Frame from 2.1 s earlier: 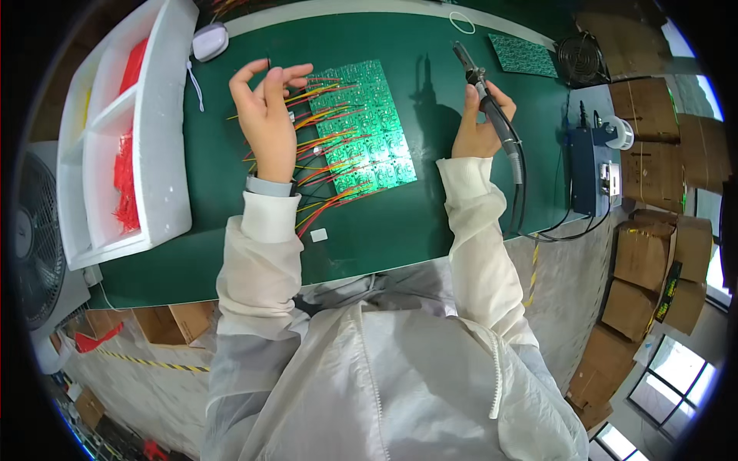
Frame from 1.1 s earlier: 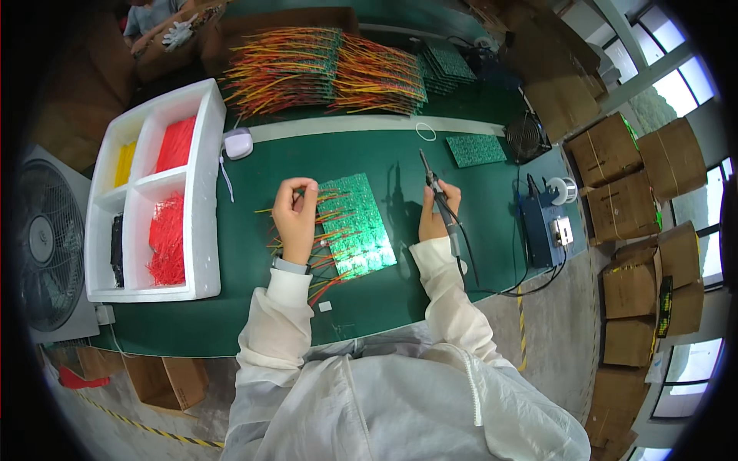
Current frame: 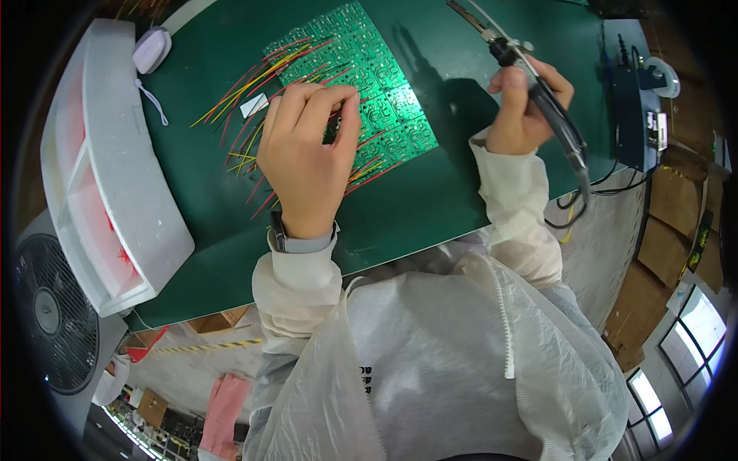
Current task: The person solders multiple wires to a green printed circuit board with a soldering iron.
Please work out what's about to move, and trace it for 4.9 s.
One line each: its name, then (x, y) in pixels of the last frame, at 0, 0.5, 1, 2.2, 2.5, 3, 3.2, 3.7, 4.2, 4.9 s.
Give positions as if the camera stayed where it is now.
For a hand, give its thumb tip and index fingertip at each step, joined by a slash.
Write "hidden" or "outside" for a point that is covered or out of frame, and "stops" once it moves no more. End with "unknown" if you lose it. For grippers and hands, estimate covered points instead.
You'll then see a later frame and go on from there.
soldering iron with solder feed tube: (528, 78) (511, 99) (492, 111) (483, 120) (482, 117) (481, 123) (504, 116) (528, 91) (531, 88) (486, 110)
thin black wires: (336, 118) (330, 119) (344, 102) (345, 104) (348, 112) (349, 112) (352, 111) (343, 99) (341, 117) (337, 141)
left hand: (349, 101)/(350, 97) (350, 102)/(351, 93) (357, 100)/(353, 95) (358, 99)/(357, 95) (358, 100)/(359, 96) (357, 101)/(360, 100) (359, 99)/(361, 100) (358, 99)/(357, 95) (277, 100)/(284, 85) (351, 136)/(348, 130)
right hand: (504, 72)/(527, 62) (505, 101)/(522, 91) (479, 117)/(501, 98) (464, 130)/(492, 104) (461, 124)/(487, 98) (459, 130)/(484, 99) (488, 121)/(512, 99) (507, 80)/(523, 76) (509, 77)/(521, 72) (455, 99)/(483, 84)

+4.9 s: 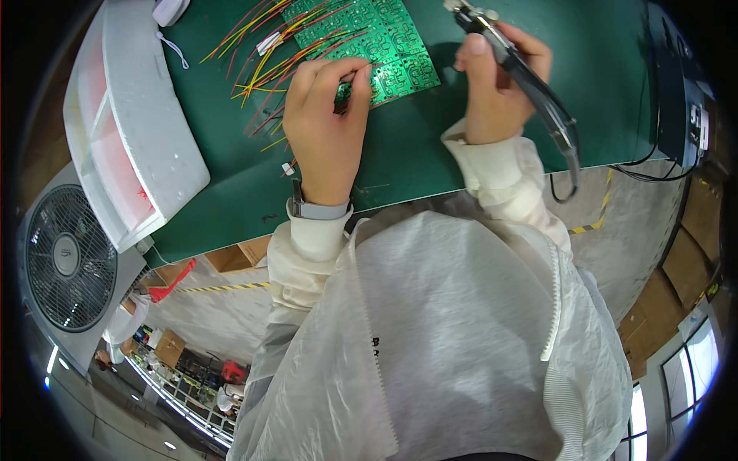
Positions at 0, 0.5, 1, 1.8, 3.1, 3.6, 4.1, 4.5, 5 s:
soldering iron with solder feed tube: (505, 53) (531, 88) (509, 87) (495, 85) (499, 89) (513, 81) (505, 84) stops
green circuit board panel with attached wires: (363, 37) (363, 37) (363, 37) (363, 37) (363, 37) (363, 37) (363, 37) (363, 37) (347, 43)
left hand: (363, 71)/(359, 65) (368, 66)/(365, 60) (374, 63)/(373, 54) (358, 70)/(358, 63) (356, 74)/(354, 66) (330, 75)/(348, 51) (266, 89)/(259, 80) (354, 108)/(362, 78) (363, 93)/(367, 84)
right hand: (470, 38)/(503, 28) (503, 90)/(540, 69) (480, 95)/(516, 68) (466, 96)/(498, 67) (470, 99)/(507, 70) (489, 83)/(522, 64) (481, 88)/(516, 64) stops

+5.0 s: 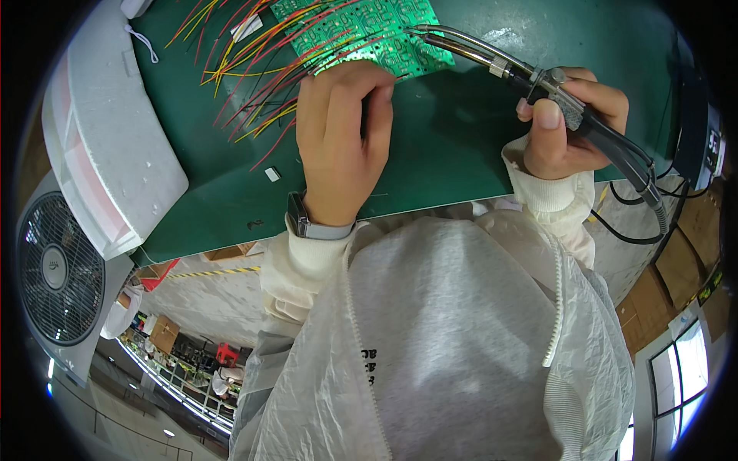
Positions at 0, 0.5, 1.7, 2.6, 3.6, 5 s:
soldering iron with solder feed tube: (560, 99) (577, 108) (556, 108) (551, 121) (576, 113) (588, 66)
green circuit board panel with attached wires: (360, 21) (365, 21) outside stops
left hand: (380, 84)/(387, 75) (386, 77)/(387, 67) (391, 73)/(391, 62) stops
right hand: (532, 99)/(571, 78) (561, 108)/(586, 85) (534, 111)/(563, 85) (520, 125)/(558, 93) (555, 117)/(587, 89) (574, 73)/(601, 61)

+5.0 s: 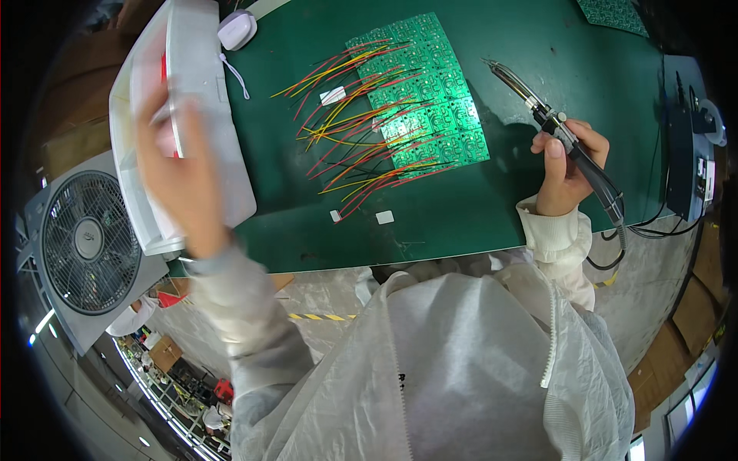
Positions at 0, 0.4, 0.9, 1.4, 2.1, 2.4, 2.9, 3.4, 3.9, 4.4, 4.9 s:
soldering iron with solder feed tube: (558, 129) (556, 131) (556, 133) (551, 132) (554, 131) (554, 133) (552, 131) (549, 130) (557, 133) (520, 69) (518, 83)
small bunch of yellow wires: hidden hidden hidden hidden hidden hidden hidden hidden (184, 130) (329, 57) (374, 56)
left hand: (188, 100)/(168, 82) (130, 115)/(129, 111) (128, 115)/(129, 110) (119, 118)/(120, 117) (122, 109)/(127, 107) (114, 112)/(120, 110) (116, 111)/(124, 108) (110, 108)/(116, 104) (170, 94)/(180, 84) (354, 49)/(349, 50) (385, 58)/(386, 51)
right hand: (546, 137)/(569, 122) (536, 135)/(561, 120) (541, 136)/(563, 123) (539, 134)/(561, 122) (541, 134)/(562, 121) (540, 133)/(560, 120) (540, 133)/(559, 120) (545, 135)/(560, 122) (547, 135)/(564, 118) (501, 73)/(521, 55) (497, 86)/(522, 72)

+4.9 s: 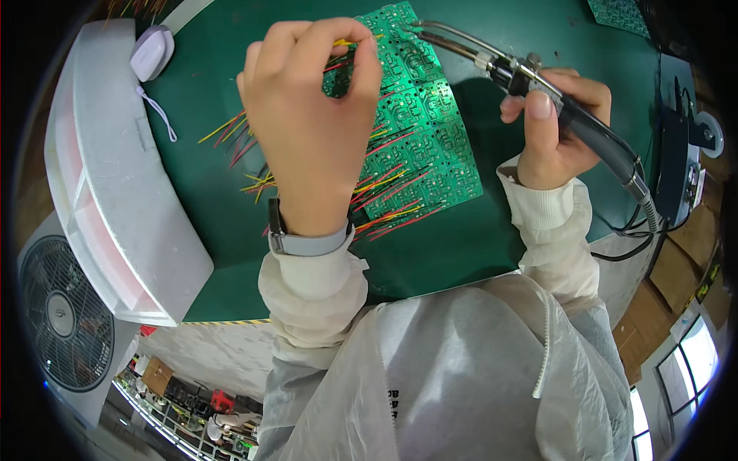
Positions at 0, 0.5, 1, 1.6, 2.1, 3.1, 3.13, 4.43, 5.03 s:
soldering iron with solder feed tube: (547, 92) (538, 89) (533, 86) (533, 87) (534, 90) (530, 90) (530, 90) (548, 87) (543, 87)
right hand: (520, 94)/(551, 76) (500, 90)/(541, 70) (498, 86)/(536, 69) (492, 90)/(535, 70) (493, 92)/(534, 70) (489, 94)/(531, 71) (488, 94)/(531, 71) (507, 85)/(548, 67) (501, 86)/(540, 72)

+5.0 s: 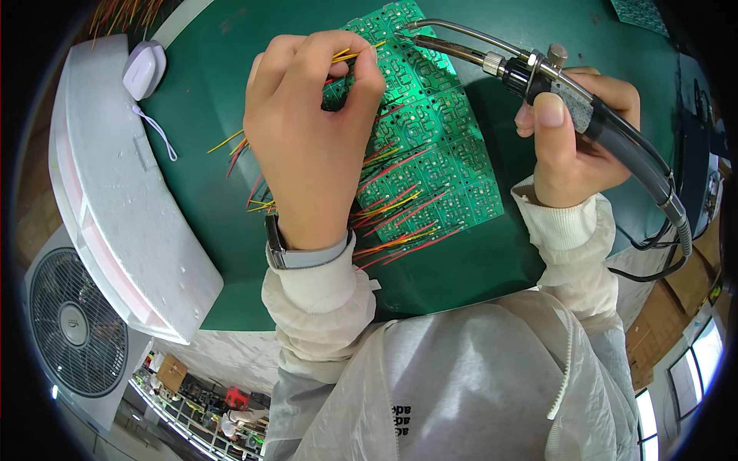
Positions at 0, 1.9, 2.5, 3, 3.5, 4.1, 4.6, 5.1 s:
soldering iron with solder feed tube: (570, 97) (552, 97) (576, 103) (553, 99) (553, 100) (554, 101) (562, 104) hidden
right hand: (523, 96)/(566, 78) (513, 96)/(551, 73) (544, 101)/(576, 83) (521, 92)/(556, 77) unknown

